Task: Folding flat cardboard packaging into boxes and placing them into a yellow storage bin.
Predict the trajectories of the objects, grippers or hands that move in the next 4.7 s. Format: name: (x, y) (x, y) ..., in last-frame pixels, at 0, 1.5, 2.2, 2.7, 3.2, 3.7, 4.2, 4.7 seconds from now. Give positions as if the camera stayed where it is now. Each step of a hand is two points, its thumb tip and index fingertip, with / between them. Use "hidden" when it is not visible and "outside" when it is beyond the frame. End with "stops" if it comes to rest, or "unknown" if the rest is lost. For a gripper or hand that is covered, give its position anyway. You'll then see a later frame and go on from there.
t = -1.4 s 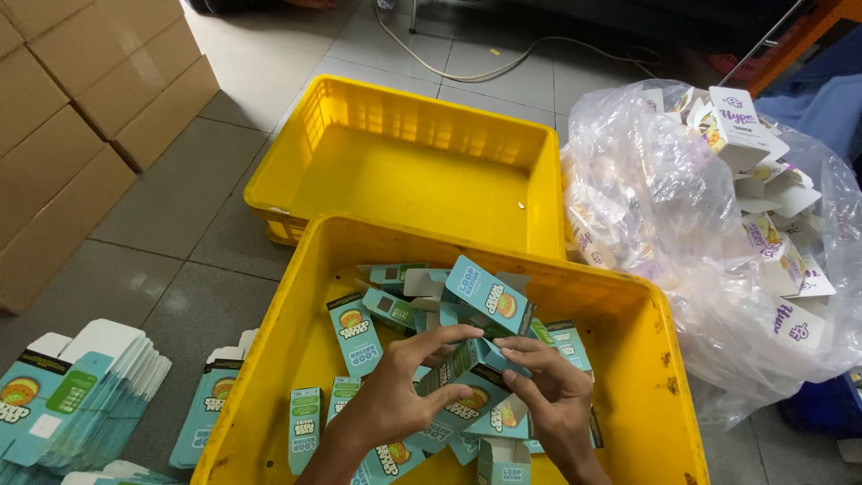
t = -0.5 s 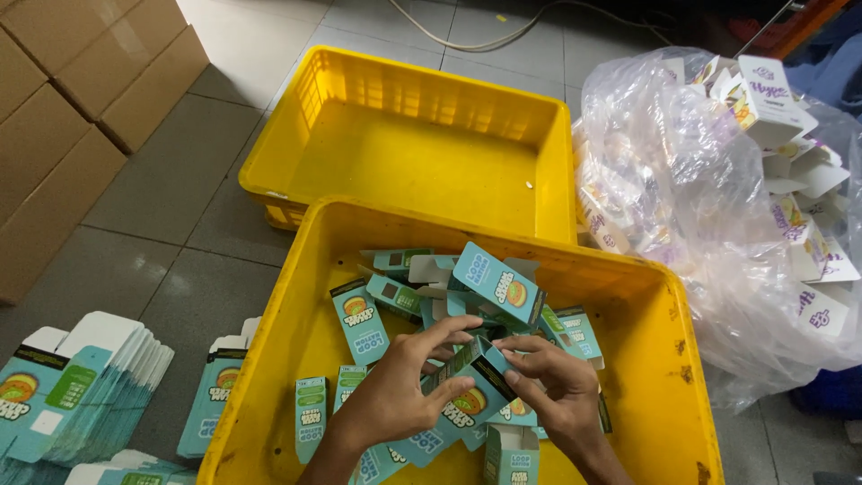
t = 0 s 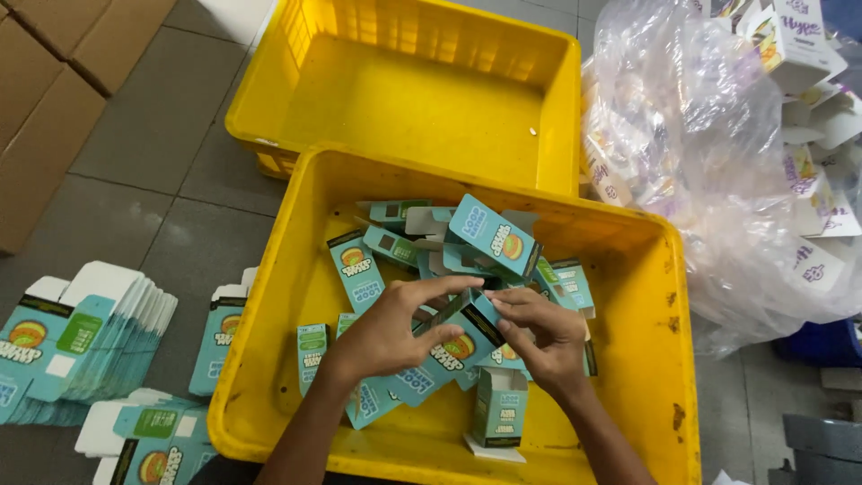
teal cardboard box: (447, 348) (485, 365) (486, 360) (521, 390) stops
teal cardboard box: (224, 339) (224, 339) (224, 339) (234, 320) (234, 319) (227, 321) (186, 294) (451, 284)
left hand: (458, 336)/(480, 281) (471, 317)/(473, 284) (440, 303)/(434, 273) (253, 346)/(210, 327) (251, 327)/(214, 336) (239, 331)/(224, 340) (182, 314)/(169, 317) (432, 316)/(437, 292)
right hand: (500, 328)/(492, 308) (499, 325)/(497, 296) (511, 324)/(511, 296) (532, 334)/(557, 300) (548, 324)/(561, 302) (546, 324)/(558, 307) (548, 321)/(554, 314) (460, 315)/(468, 265)

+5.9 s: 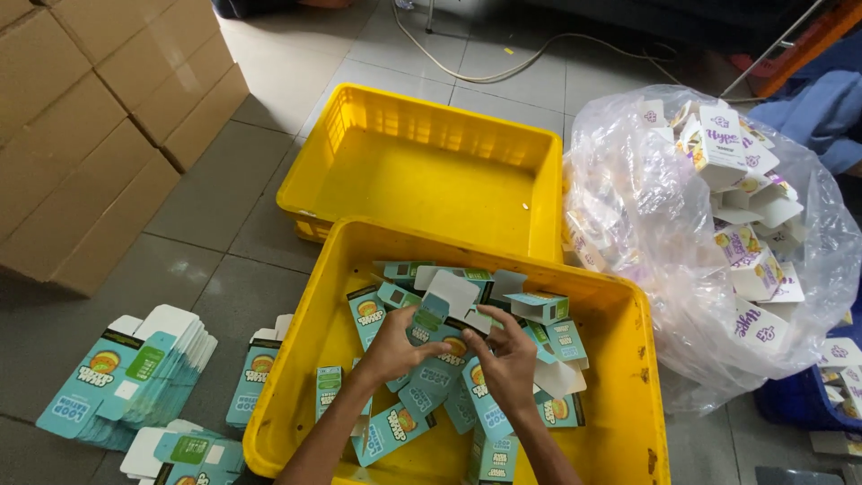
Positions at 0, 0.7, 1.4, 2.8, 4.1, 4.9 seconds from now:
teal cardboard box: (442, 344) (453, 347) (452, 364) (439, 369) stops
left hand: (447, 351)/(441, 326) (450, 356)/(437, 276) (449, 363)/(453, 323) (451, 367)/(452, 313) (447, 355)/(462, 308) (453, 349)/(454, 304)
right hand: (465, 337)/(476, 308) (466, 352)/(479, 294) (469, 363)/(496, 300) (476, 339)/(471, 317) (462, 360)/(458, 315) (470, 344)/(476, 297)

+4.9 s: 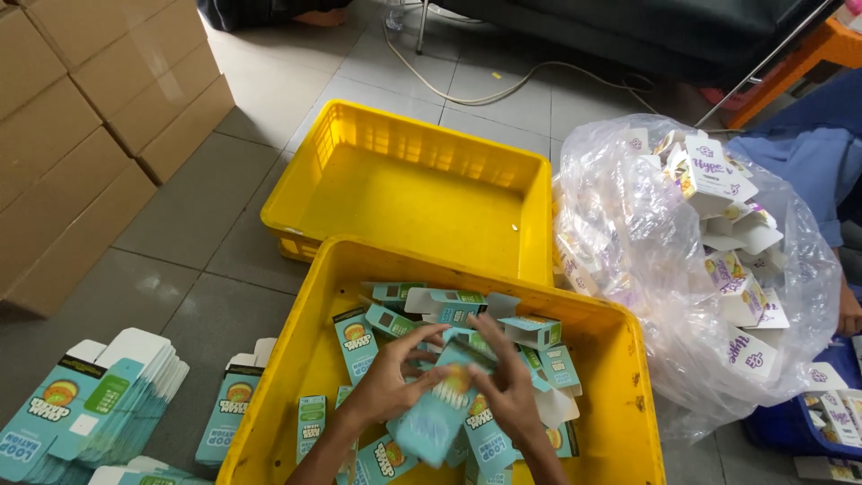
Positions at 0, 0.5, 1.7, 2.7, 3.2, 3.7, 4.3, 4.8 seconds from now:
teal cardboard box: (443, 401) (452, 323) stops
teal cardboard box: (232, 411) (236, 385) (235, 354) (453, 381) (444, 380) (453, 381) (458, 368) (461, 357)
teal cardboard box: hidden hidden (230, 353) (442, 374) (432, 373) (444, 372) (436, 364) (426, 352)
left hand: (449, 376)/(450, 329) (232, 386)/(221, 383) (226, 344)/(215, 363) (450, 406)/(470, 353) (452, 414)/(449, 343) (461, 443)/(477, 365) (457, 417)/(464, 332) (443, 383)/(432, 331)
right hand: (467, 371)/(472, 321) (505, 339)/(525, 313) (497, 344)/(513, 316) (457, 382)/(478, 348) (450, 400)/(459, 354) (453, 408)/(463, 397) (460, 403)/(489, 345) (446, 401)/(463, 339)

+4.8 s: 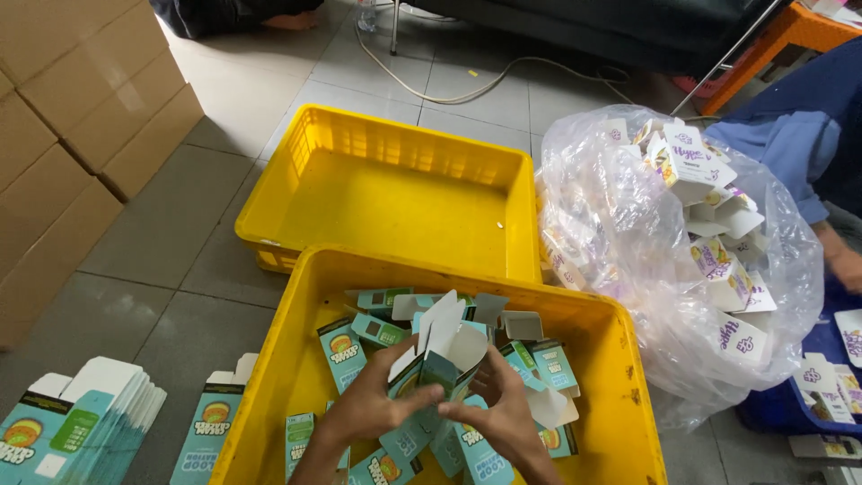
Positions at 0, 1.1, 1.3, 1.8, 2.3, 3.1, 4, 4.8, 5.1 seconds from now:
teal cardboard box: (453, 366) (477, 370) (474, 393) (473, 416) (460, 392) (458, 405) (459, 413) (456, 389) (427, 394)
teal cardboard box: (415, 366) (410, 470) (410, 470) (410, 470) (410, 470) (410, 470) (410, 470) (410, 470) (412, 394)
left hand: (436, 395)/(421, 342) (413, 378)/(399, 402) (446, 400)/(456, 334) (452, 427)/(470, 381) (438, 407)/(432, 350) (459, 414)/(467, 358) (450, 399)/(462, 370) (441, 380)/(440, 338) (376, 332)/(376, 334)
right hand: (441, 413)/(454, 347) (482, 377)/(499, 335) (467, 399)/(518, 332) (473, 420)/(492, 400) (489, 426)/(476, 398) (491, 397)/(485, 377) (469, 415)/(467, 373) (477, 390)/(478, 346) (436, 415)/(436, 386)

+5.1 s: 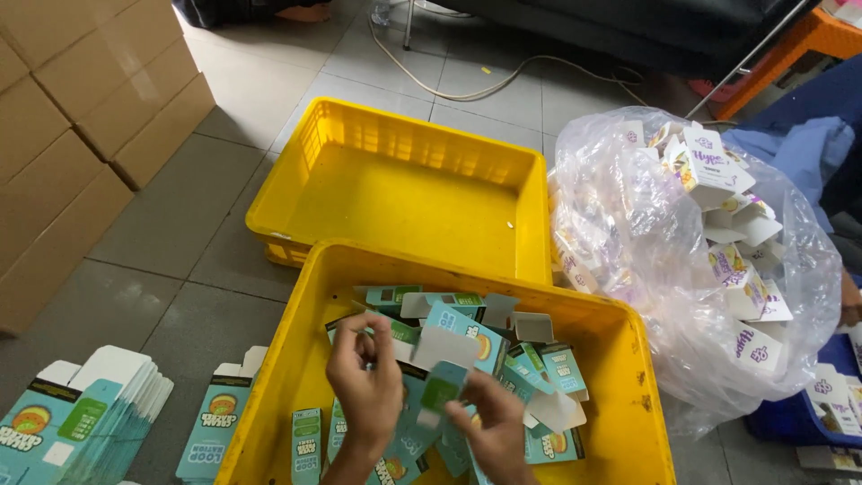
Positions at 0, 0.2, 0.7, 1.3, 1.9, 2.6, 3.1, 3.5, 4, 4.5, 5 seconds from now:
teal cardboard box: (438, 389) (419, 391) (372, 397) hidden hidden hidden hidden hidden hidden hidden hidden
teal cardboard box: (431, 391) (445, 389) (464, 398) (450, 376) (467, 360) (472, 399) (466, 418) (452, 408) (453, 416) (456, 418) (467, 435)
left hand: (389, 324)/(389, 327) (432, 347)/(441, 340) (457, 417)/(456, 426) (473, 412)/(456, 363) (462, 379)/(447, 314) (460, 384)/(469, 322) (445, 390)/(466, 353) (448, 392)/(441, 333) (453, 403)/(458, 338) (456, 399)/(467, 344) (467, 404)/(471, 346)
right hand: (445, 411)/(446, 382) (475, 384)/(490, 349) (468, 394)/(457, 372) (470, 399)/(501, 340) (480, 378)/(502, 331) (476, 410)/(496, 367) (476, 431)/(503, 382) (484, 398)/(487, 390) (489, 385)/(477, 354) (492, 386)/(484, 358) (500, 388)/(489, 366)

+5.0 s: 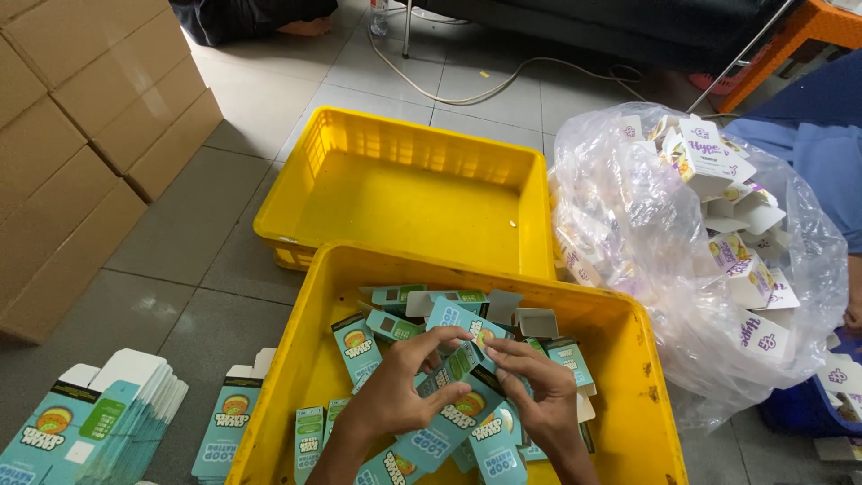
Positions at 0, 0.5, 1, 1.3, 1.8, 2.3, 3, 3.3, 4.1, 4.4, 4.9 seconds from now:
teal cardboard box: (451, 407) (466, 416) (465, 417) (464, 421) (465, 423) (466, 422) (473, 426) (471, 423) (464, 400) stops
left hand: (465, 394)/(468, 338) (460, 391)/(476, 347) (461, 393)/(474, 352) (463, 397)/(478, 357) (464, 399)/(479, 361) (467, 399)/(479, 366) (471, 397)/(479, 370) (468, 400)/(477, 351) (328, 325)/(293, 279) (214, 363)/(204, 376) (254, 409)/(235, 397)
right hand: (500, 380)/(488, 358) (487, 394)/(503, 354) (506, 387)/(502, 355) (516, 381)/(508, 365) (494, 403)/(504, 366) (500, 402)/(508, 372) (506, 399)/(507, 374) (502, 401)/(502, 360) (541, 347)/(584, 318) (526, 350)/(525, 332) (493, 365)/(492, 355)

